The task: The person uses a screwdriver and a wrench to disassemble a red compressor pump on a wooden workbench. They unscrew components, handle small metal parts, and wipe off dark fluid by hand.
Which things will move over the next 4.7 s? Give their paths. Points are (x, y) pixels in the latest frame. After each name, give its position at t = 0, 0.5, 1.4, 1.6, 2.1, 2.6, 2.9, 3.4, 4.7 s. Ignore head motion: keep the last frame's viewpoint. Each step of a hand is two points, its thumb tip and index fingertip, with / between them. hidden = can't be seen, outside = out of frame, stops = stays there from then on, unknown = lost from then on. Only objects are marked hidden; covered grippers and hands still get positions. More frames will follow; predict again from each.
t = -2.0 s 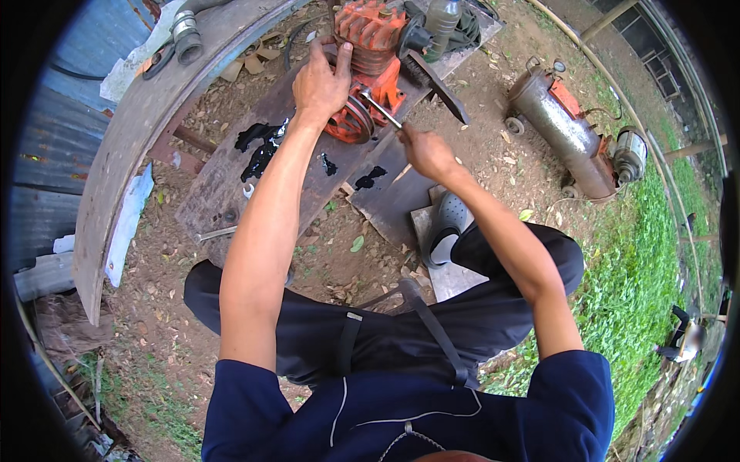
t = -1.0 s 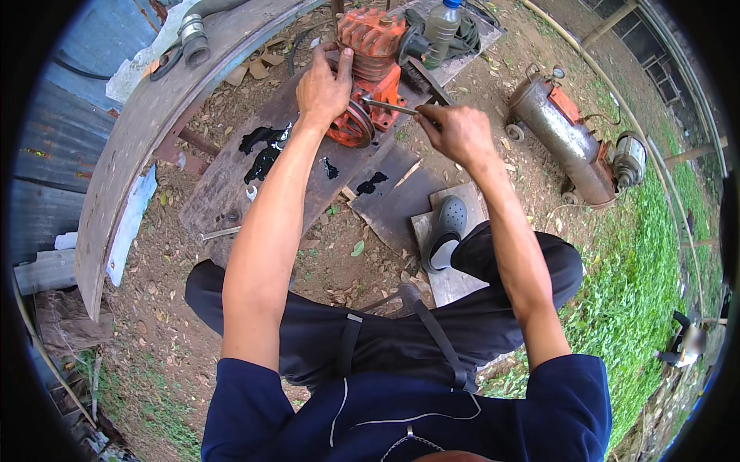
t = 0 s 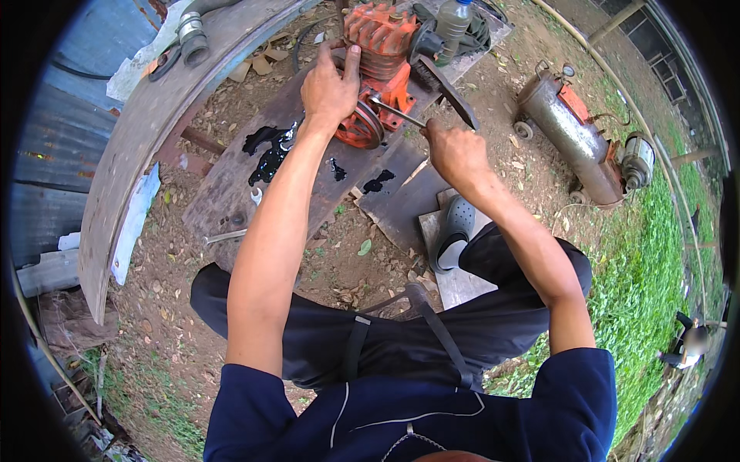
long metal wrench: (404, 115) (389, 126) (407, 113) (408, 95) (389, 92) (391, 99) (393, 92) hidden (396, 127)
right hand: (426, 134)/(436, 134) (396, 149)/(401, 155) (440, 132)/(426, 114) (441, 102)/(425, 90) (411, 76)/(410, 75) (410, 83)/(417, 83) (416, 81)/(419, 81) (404, 90)/(407, 88) (413, 152)/(419, 154)

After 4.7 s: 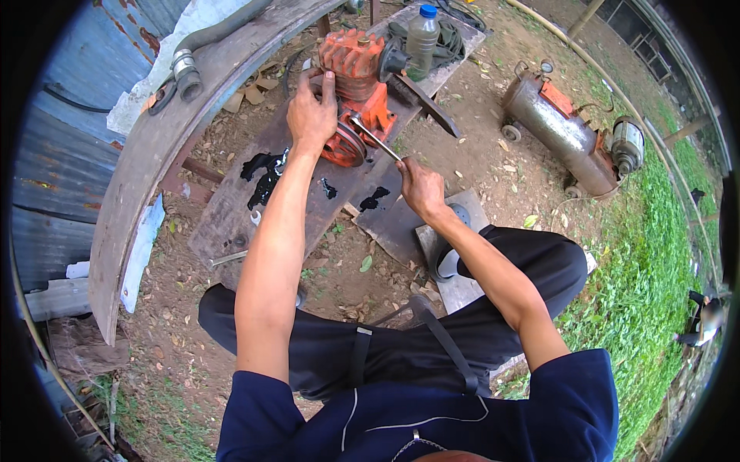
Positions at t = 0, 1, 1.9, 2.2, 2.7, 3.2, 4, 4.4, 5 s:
long metal wrench: (382, 144) (388, 160) (378, 118) (373, 120) (374, 115) (375, 143) (391, 129) (381, 118) (386, 122)
right hand: (399, 166)/(406, 167) (403, 172)/(403, 167) (408, 116)/(410, 116) (400, 119)/(403, 119) (396, 109)/(399, 110) (386, 165)/(395, 167) (426, 140)/(402, 125) (406, 120)/(402, 120) (422, 127)/(424, 127)

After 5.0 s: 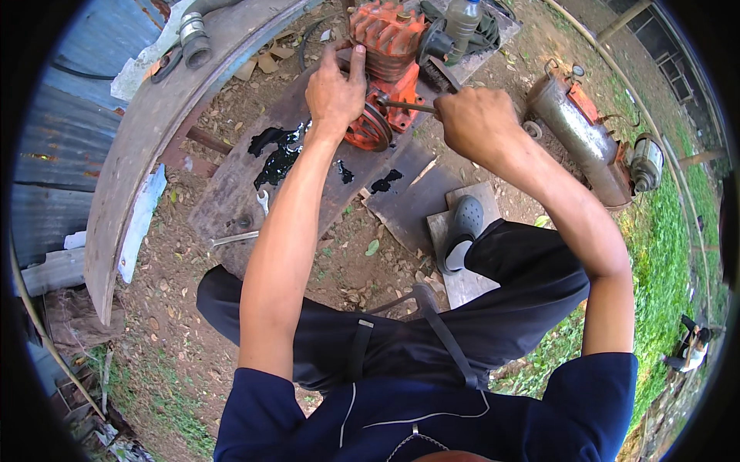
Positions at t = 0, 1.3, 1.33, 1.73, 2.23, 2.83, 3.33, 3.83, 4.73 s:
long metal wrench: (414, 107) (412, 105) (411, 104) (409, 103) (414, 103) (396, 154) (411, 114) (422, 110) (408, 112)
right hand: (453, 118)/(454, 118) (446, 118)/(434, 109) (445, 114)/(434, 106) (441, 103)/(438, 101) (447, 109)/(450, 106) (403, 174)/(408, 172) (449, 130)/(437, 114) (450, 119)/(452, 113) (436, 129)/(439, 131)

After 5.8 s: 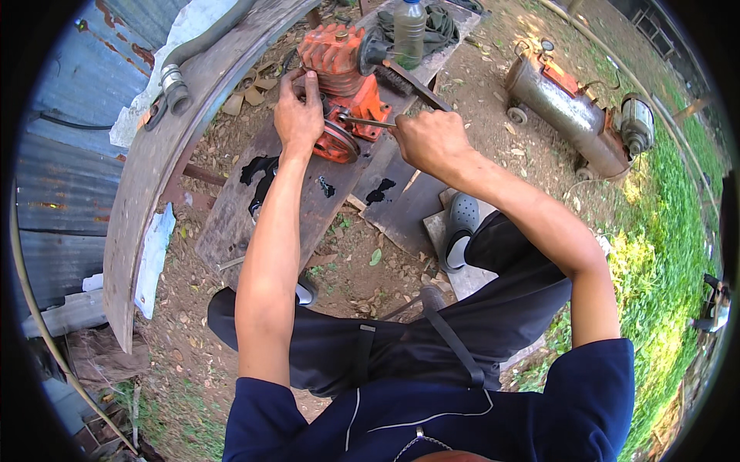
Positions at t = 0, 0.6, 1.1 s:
right hand: (411, 137)/(413, 139) (414, 138)/(420, 141) (385, 153)/(406, 163)

